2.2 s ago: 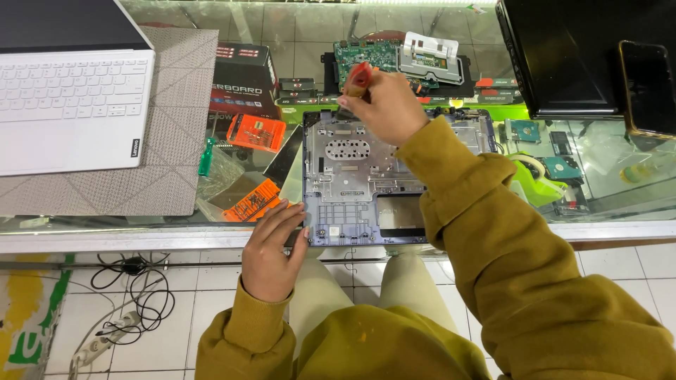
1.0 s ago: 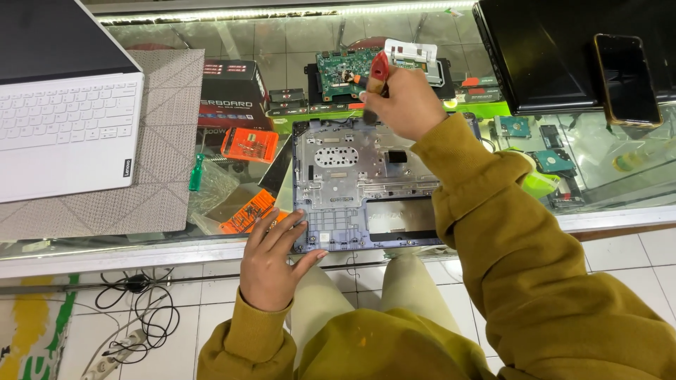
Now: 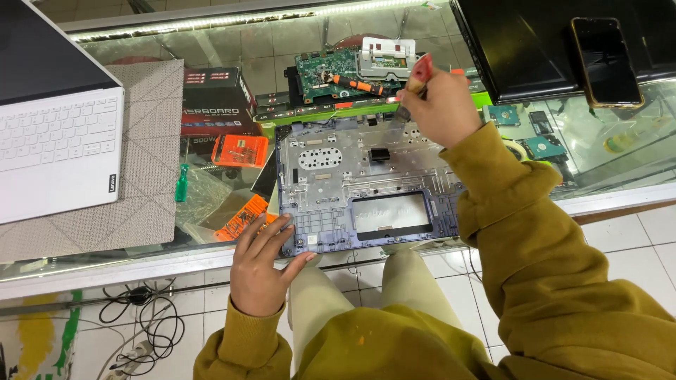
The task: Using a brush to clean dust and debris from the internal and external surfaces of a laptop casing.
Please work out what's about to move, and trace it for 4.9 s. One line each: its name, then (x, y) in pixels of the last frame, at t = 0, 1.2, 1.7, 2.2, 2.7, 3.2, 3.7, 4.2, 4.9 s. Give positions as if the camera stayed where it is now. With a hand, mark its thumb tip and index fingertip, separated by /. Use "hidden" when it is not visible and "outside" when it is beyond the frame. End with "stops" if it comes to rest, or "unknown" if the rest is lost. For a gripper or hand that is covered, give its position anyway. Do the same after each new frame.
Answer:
blue and silver laptop casing: (374, 182) (379, 177) (377, 178) (378, 179) (377, 176) (377, 175) (377, 176) (372, 167) (379, 110)
wooden brush with red tip: (414, 87) (472, 118) (445, 88) (447, 142) (380, 180) (350, 198) (490, 155) (514, 151) (537, 126)
left hand: (312, 253)/(292, 229) (312, 252)/(292, 228) (310, 252)/(291, 229) (311, 252)/(291, 229) (311, 251)/(289, 224) (311, 252)/(281, 220) (281, 183)/(254, 163) (266, 173)/(253, 149) (265, 120)/(249, 100)
right hand: (401, 93)/(416, 106) (454, 121)/(456, 132) (433, 95)/(433, 102) (429, 146)/(434, 153) (362, 179)/(365, 183) (332, 204)/(336, 209) (487, 152)/(486, 146) (516, 138)/(515, 145) (554, 112)/(555, 119)

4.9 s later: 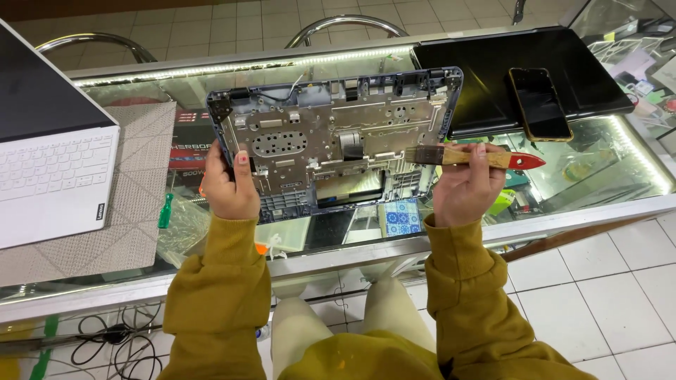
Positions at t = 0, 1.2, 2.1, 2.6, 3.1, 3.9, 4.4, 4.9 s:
blue and silver laptop casing: (338, 146) (332, 145) (342, 166) (339, 167) (336, 169) (336, 166) stops
wooden brush with red tip: (471, 157) (327, 156) (274, 185) (291, 171) (344, 149) (405, 139) (457, 126) (482, 158)
left hand: (240, 155)/(226, 138) (240, 155)/(229, 141) (246, 165)/(241, 159) (245, 166)/(241, 162) (243, 166)/(238, 163) stops
right hand: (482, 146)/(485, 152) (321, 156)/(320, 149) (266, 187)/(260, 181) (288, 168)/(280, 160) (341, 149)/(336, 143) (397, 134)/(397, 131) (453, 114)/(453, 118) (476, 146)/(473, 153)

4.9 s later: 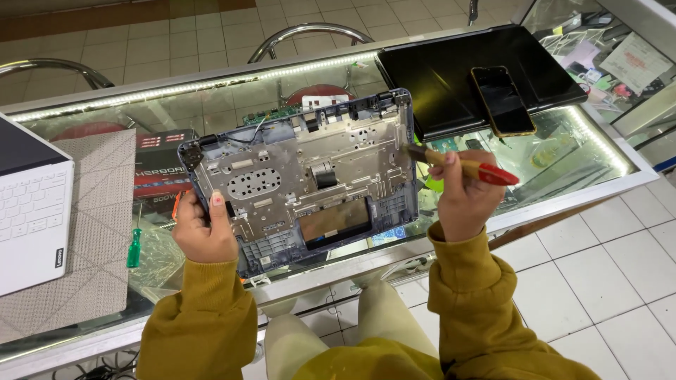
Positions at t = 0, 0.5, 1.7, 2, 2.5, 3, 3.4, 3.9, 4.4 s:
blue and silver laptop casing: (309, 182) (306, 181) (320, 196) (330, 189) (341, 183) (349, 189) (336, 182) (333, 181) (316, 178)
wooden brush with red tip: (456, 165) (467, 178) (459, 196) (460, 182) (514, 275) (333, 351) (330, 343) (330, 338) (382, 313)
left hand: (214, 194)/(205, 189) (213, 195)/(206, 189) (219, 167)/(226, 170) (228, 192)/(239, 191) (238, 207)/(255, 207) (251, 204)/(260, 206) (238, 202)/(240, 197) (232, 204)/(239, 199) (215, 207)/(222, 221)
right hand: (449, 153)/(448, 160) (464, 167)/(460, 173) (454, 185)/(446, 208) (458, 158)/(451, 181) (534, 291)/(505, 249) (328, 371)/(330, 354) (322, 355)/(324, 341) (319, 345)/(321, 331) (371, 318)/(372, 309)

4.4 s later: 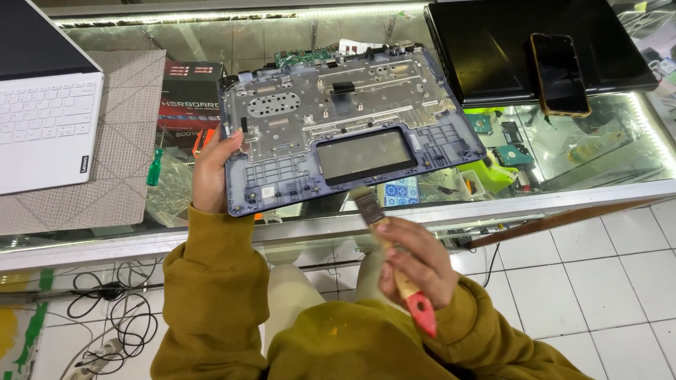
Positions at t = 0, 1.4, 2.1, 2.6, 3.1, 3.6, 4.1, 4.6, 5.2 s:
blue and silver laptop casing: (344, 122) (351, 122) (336, 121) (353, 120) (334, 122) (343, 123) (309, 133) (340, 147) (348, 115)
wooden brush with red tip: (393, 259) (345, 256) (490, 194) (316, 279) (501, 191) (360, 270) (530, 178) (477, 188) (440, 212)
left hand: (239, 135)/(244, 151) (253, 138)/(252, 125) (238, 154)/(234, 136) (261, 151)/(266, 142) (235, 159)/(230, 143) (235, 158)/(232, 141) (205, 162)/(200, 139) (218, 129)/(236, 105) (307, 158)/(280, 133)
right hand: (380, 262)/(384, 253) (344, 271)/(339, 253) (488, 197)/(489, 189) (305, 291)/(308, 271) (511, 200)/(509, 189) (352, 281)/(351, 269) (540, 175)/(534, 167) (466, 177)/(462, 160) (438, 201)/(436, 169)

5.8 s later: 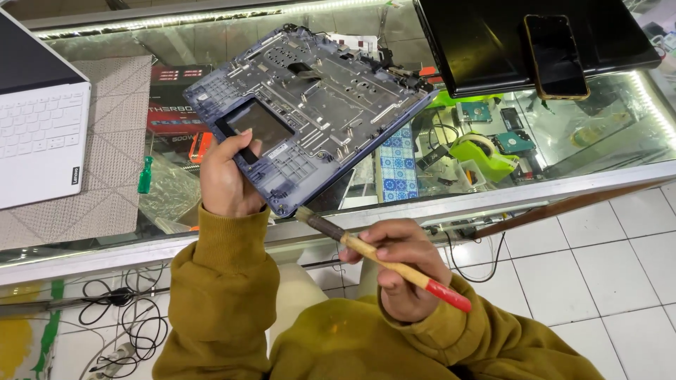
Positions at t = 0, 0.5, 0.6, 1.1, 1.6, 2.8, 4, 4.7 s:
blue and silver laptop casing: (306, 114) (309, 116) (311, 116) (302, 124) (292, 122) (306, 129) (338, 117) (344, 118)
wooden brush with red tip: (380, 256) (380, 271) (345, 296) (470, 208) (479, 189) (497, 177) (414, 179) (425, 194)
left hand: (251, 133)/(236, 139) (256, 143)/(242, 129) (257, 143)/(242, 131) (250, 151)/(235, 142) (238, 150)/(226, 139) (247, 150)/(235, 133) (272, 169)/(268, 171) (263, 163)/(263, 168)
right hand: (390, 278)/(378, 256) (364, 282)/(369, 270) (330, 310)/(341, 302) (476, 223)/(476, 209) (484, 192)/(491, 187) (510, 178)/(506, 173) (425, 177)/(407, 151) (457, 196)/(453, 187)

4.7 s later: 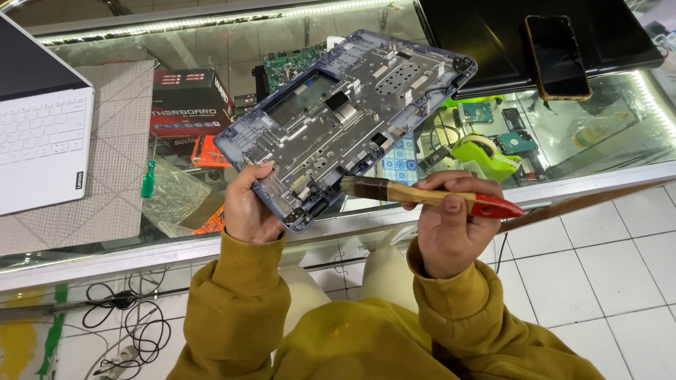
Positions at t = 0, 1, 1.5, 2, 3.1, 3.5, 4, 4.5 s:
blue and silver laptop casing: (346, 122) (334, 130) (330, 129) (326, 139) (342, 131) (318, 143) (315, 142) (312, 149)
wooden brush with red tip: (428, 197) (399, 228) (408, 229) (479, 169) (403, 241) (500, 158) (427, 213) (482, 187)
left hand: (267, 168)/(266, 172) (256, 174)/(260, 177) (256, 171)/(253, 177) (248, 178)/(236, 188) (256, 171)/(262, 174) (236, 179)/(237, 183) (231, 182)/(224, 191) (220, 184)/(222, 189)
right hand: (459, 200)/(456, 191) (417, 241)/(415, 229) (419, 241)/(419, 230) (492, 181)/(495, 174) (421, 260)/(420, 250) (532, 156)/(530, 156) (430, 221)/(435, 218) (484, 191)/(488, 191)

